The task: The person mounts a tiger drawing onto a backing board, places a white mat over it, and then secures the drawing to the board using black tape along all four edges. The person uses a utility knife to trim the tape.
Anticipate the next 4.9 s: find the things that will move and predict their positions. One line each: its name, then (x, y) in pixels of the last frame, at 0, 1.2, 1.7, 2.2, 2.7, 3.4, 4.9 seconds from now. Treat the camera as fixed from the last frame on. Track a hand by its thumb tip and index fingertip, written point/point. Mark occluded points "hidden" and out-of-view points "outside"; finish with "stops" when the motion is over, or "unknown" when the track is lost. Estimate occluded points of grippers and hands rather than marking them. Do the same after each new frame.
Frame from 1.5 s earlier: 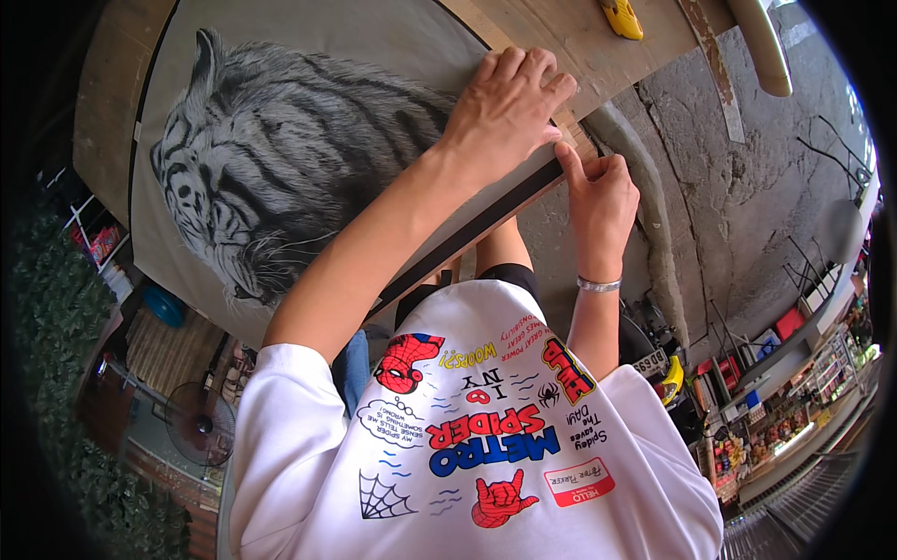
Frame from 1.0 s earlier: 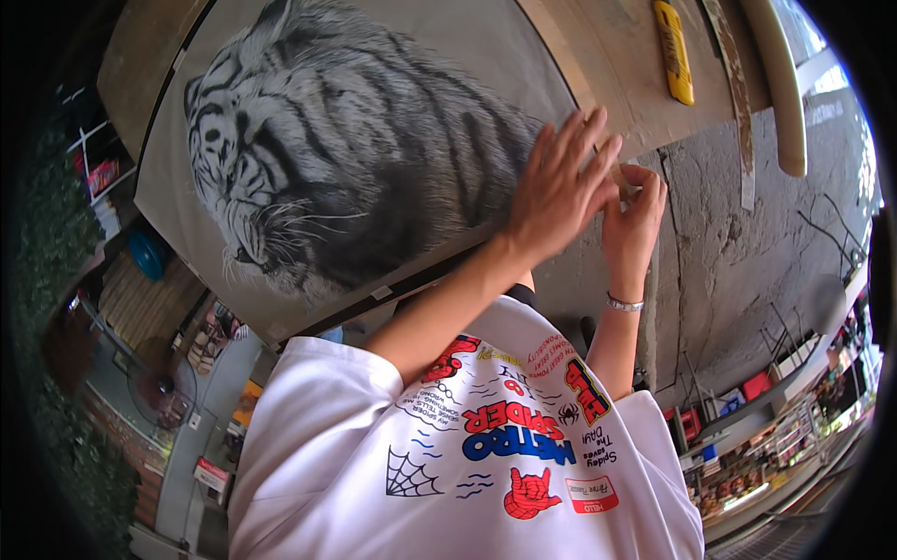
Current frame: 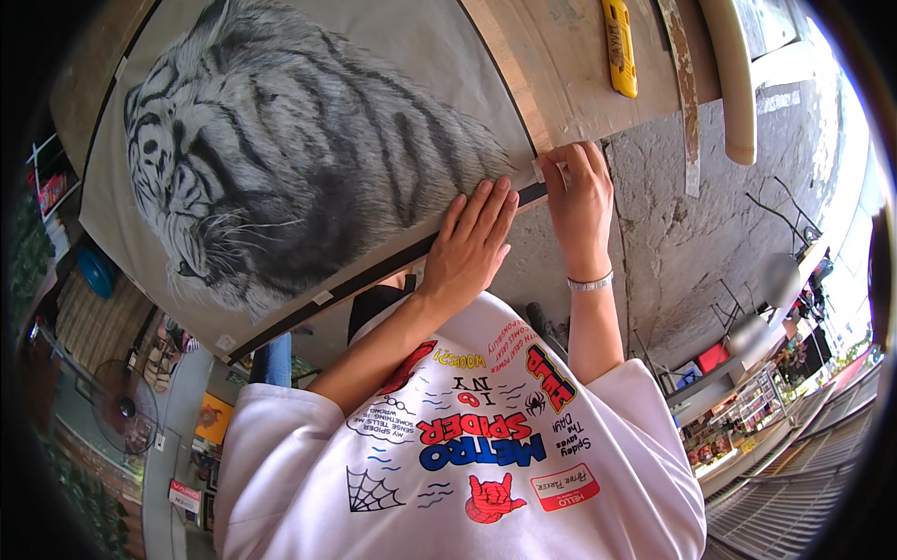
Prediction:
tiger drawing on backing board: (287, 154) (287, 154) (278, 135) (279, 148) (277, 76) (267, 80) (282, 60)
small piece of masking tape: (531, 174) (527, 258) (527, 258) (527, 258) hidden hidden hidden
small piece of masking tape: hidden hidden hidden hidden hidden outside (528, 48)
left hand: (505, 251)/(512, 195) (477, 270)/(484, 251) (386, 258)/(396, 230) (362, 303)/(376, 284) (293, 288)/(314, 277) (226, 277)/(230, 281) (505, 80)/(518, 48)
right hand: (545, 163)/(555, 164) (579, 166)/(578, 159) (546, 121)/(539, 125) (479, 0)/(480, 6) (542, 75)/(535, 77) outside (536, 42)/(540, 50)

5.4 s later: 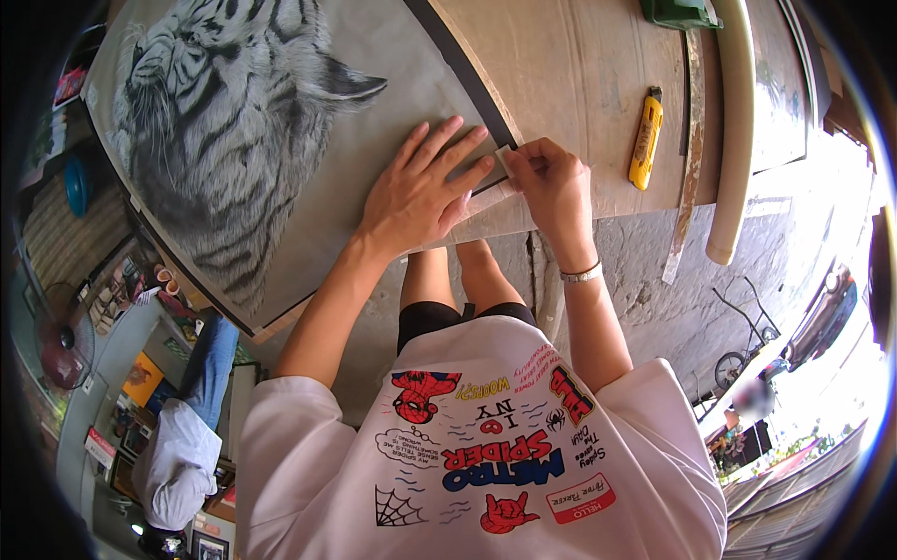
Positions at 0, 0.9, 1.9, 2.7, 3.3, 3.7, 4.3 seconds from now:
left hand: (465, 192)/(489, 160) (472, 173)/(492, 147) (490, 169)/(506, 149) (491, 167)/(508, 147) (490, 162)/(505, 146) (502, 150)/(507, 149) (502, 151)/(502, 149)
right hand: (510, 154)/(517, 161) (511, 176)/(536, 183) (523, 177)/(535, 141) (501, 187)/(513, 162) (502, 174)/(516, 165) stops

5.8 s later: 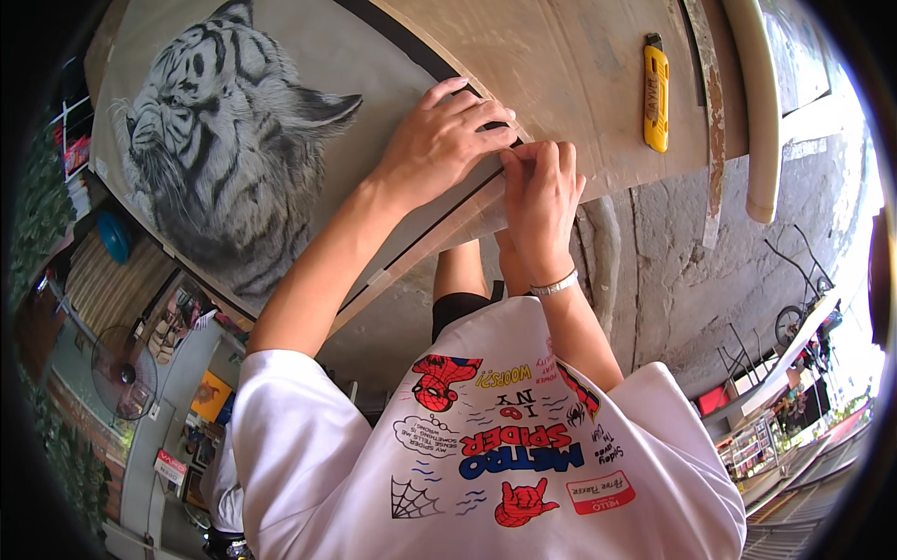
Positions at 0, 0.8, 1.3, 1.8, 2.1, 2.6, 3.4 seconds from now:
tiger drawing on backing board: (252, 143) (252, 143) (252, 143) (252, 143) (252, 143) (232, 149) (241, 161)
left hand: (494, 139)/(511, 131) (505, 104)/(517, 70) (400, 101)/(399, 63) (341, 197)/(330, 172) (371, 279)/(354, 271) (330, 285)/(333, 271) (337, 306)/(354, 290)
right hand: (509, 157)/(523, 155) (513, 126)/(544, 104) (509, 131)/(540, 108) (507, 127)/(538, 106) (536, 136)/(551, 110) (494, 75)/(509, 86) (449, 216)/(448, 216)

